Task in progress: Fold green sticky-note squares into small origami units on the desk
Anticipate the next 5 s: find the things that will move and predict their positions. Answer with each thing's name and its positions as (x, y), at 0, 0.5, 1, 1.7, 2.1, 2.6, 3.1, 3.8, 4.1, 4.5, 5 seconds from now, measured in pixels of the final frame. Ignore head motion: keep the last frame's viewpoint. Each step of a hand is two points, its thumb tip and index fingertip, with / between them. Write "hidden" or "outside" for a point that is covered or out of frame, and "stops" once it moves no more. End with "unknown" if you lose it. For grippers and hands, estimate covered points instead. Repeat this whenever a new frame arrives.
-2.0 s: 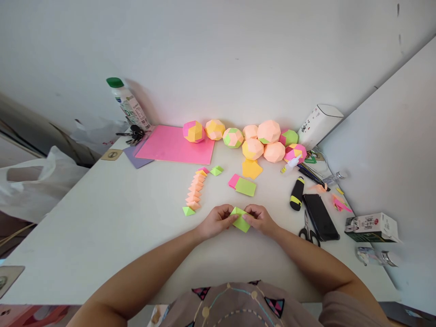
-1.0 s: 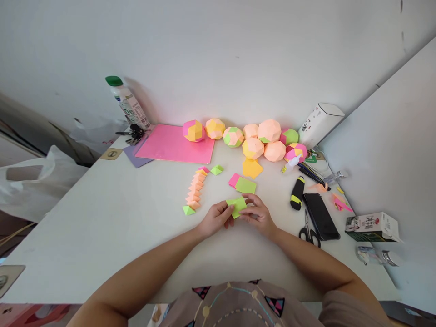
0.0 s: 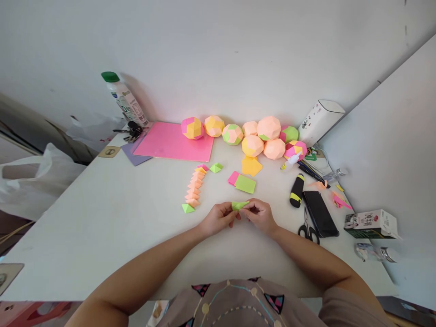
right hand: (242, 210)/(244, 213) (243, 207)/(248, 205) (242, 208)/(241, 212) (242, 208)/(242, 214) (242, 207)/(243, 214) (242, 207)/(243, 214) (242, 207)/(242, 213) (242, 208)/(243, 214) (240, 213)/(240, 215) (248, 208)/(251, 211) (242, 212)/(244, 215)

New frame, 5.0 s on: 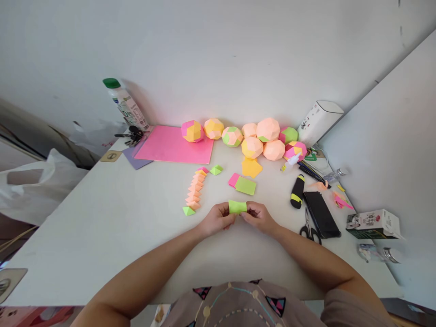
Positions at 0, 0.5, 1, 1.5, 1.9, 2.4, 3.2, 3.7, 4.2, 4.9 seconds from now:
green sticky-note square with folds: (237, 207) (244, 203) (239, 206) (240, 209) (240, 211) (239, 217) (239, 216) (238, 214) (238, 214) (240, 219)
left hand: (238, 216)/(236, 216) (235, 209)/(230, 210) (235, 206)/(233, 208) (237, 210)/(240, 206) (238, 211)/(233, 215) (237, 219)/(244, 209) (237, 219)/(245, 207) (239, 216)/(244, 211) (239, 214)/(241, 216) (238, 214)/(241, 217)
right hand: (242, 214)/(244, 217) (246, 210)/(247, 212) (246, 217)/(244, 203) (244, 212)/(241, 207) (244, 212)/(247, 218) (242, 217)/(251, 220) (241, 218)/(247, 221) (242, 215)/(243, 217) (242, 213)/(244, 209) (242, 212)/(242, 215)

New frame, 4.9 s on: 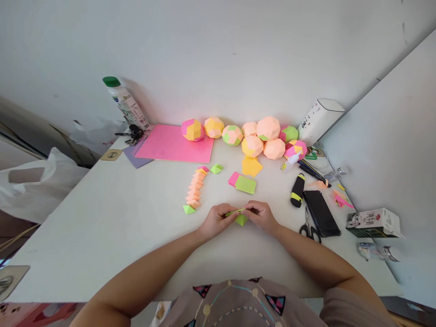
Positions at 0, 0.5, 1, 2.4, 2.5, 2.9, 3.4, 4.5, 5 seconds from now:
left hand: (239, 213)/(241, 215) (238, 213)/(239, 217) (237, 212)/(239, 214) (238, 212)/(239, 210) (238, 212)/(239, 211) (238, 212)/(238, 213) (238, 211)/(237, 213) (234, 208)/(232, 210) (231, 204)/(230, 205)

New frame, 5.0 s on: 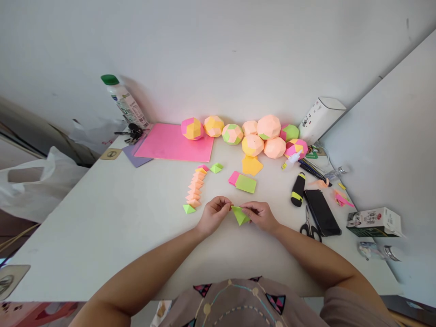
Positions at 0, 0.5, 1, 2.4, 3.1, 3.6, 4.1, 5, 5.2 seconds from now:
left hand: (231, 203)/(231, 205) (234, 206)/(232, 208) (230, 205)/(230, 205) (238, 211)/(238, 214) (234, 208)/(232, 210) (237, 211)/(235, 214) (230, 202)/(229, 205) (234, 204)/(233, 207) (234, 203)/(234, 204)
right hand: (243, 210)/(238, 208) (243, 210)/(238, 209) (243, 209)/(239, 208) (242, 213)/(240, 215) (247, 209)/(247, 210) (246, 211)/(249, 213) (249, 205)/(252, 208) (246, 207)/(247, 207) (243, 210)/(245, 209)

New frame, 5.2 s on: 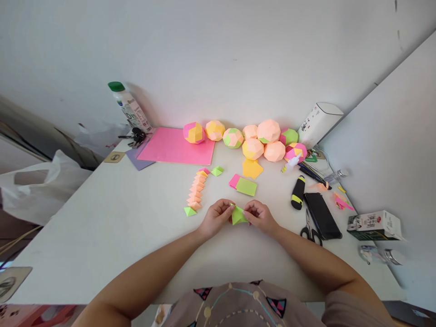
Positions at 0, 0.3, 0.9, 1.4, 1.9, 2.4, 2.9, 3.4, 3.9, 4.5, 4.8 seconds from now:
left hand: (234, 206)/(234, 207) (233, 205)/(235, 203) (235, 210)/(236, 204) (235, 211)/(230, 210) (236, 215)/(242, 204) (238, 215)/(243, 210) (238, 214)/(242, 213) (238, 215)/(241, 216) stops
right hand: (243, 212)/(246, 212) (242, 214)/(243, 213) (242, 215)/(239, 204) (241, 219)/(244, 216) (242, 218)/(245, 219) (243, 215)/(247, 216) (242, 217)/(243, 212) (242, 216)/(244, 216) stops

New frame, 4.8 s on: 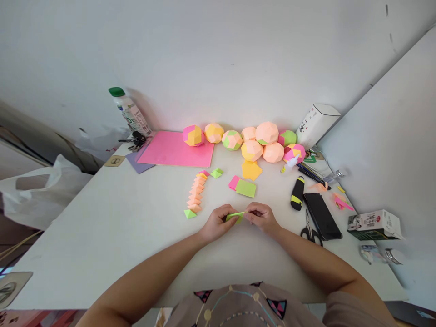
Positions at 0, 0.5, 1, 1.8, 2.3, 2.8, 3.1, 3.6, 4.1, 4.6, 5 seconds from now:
left hand: (238, 216)/(240, 219) (238, 215)/(239, 218) (238, 213)/(238, 213) (238, 213)/(238, 217) (238, 214)/(236, 220) (235, 211)/(237, 220) (236, 213)/(237, 219) (234, 211)/(231, 217) (238, 215)/(237, 218) (235, 215)/(232, 218) (238, 217)/(237, 221)

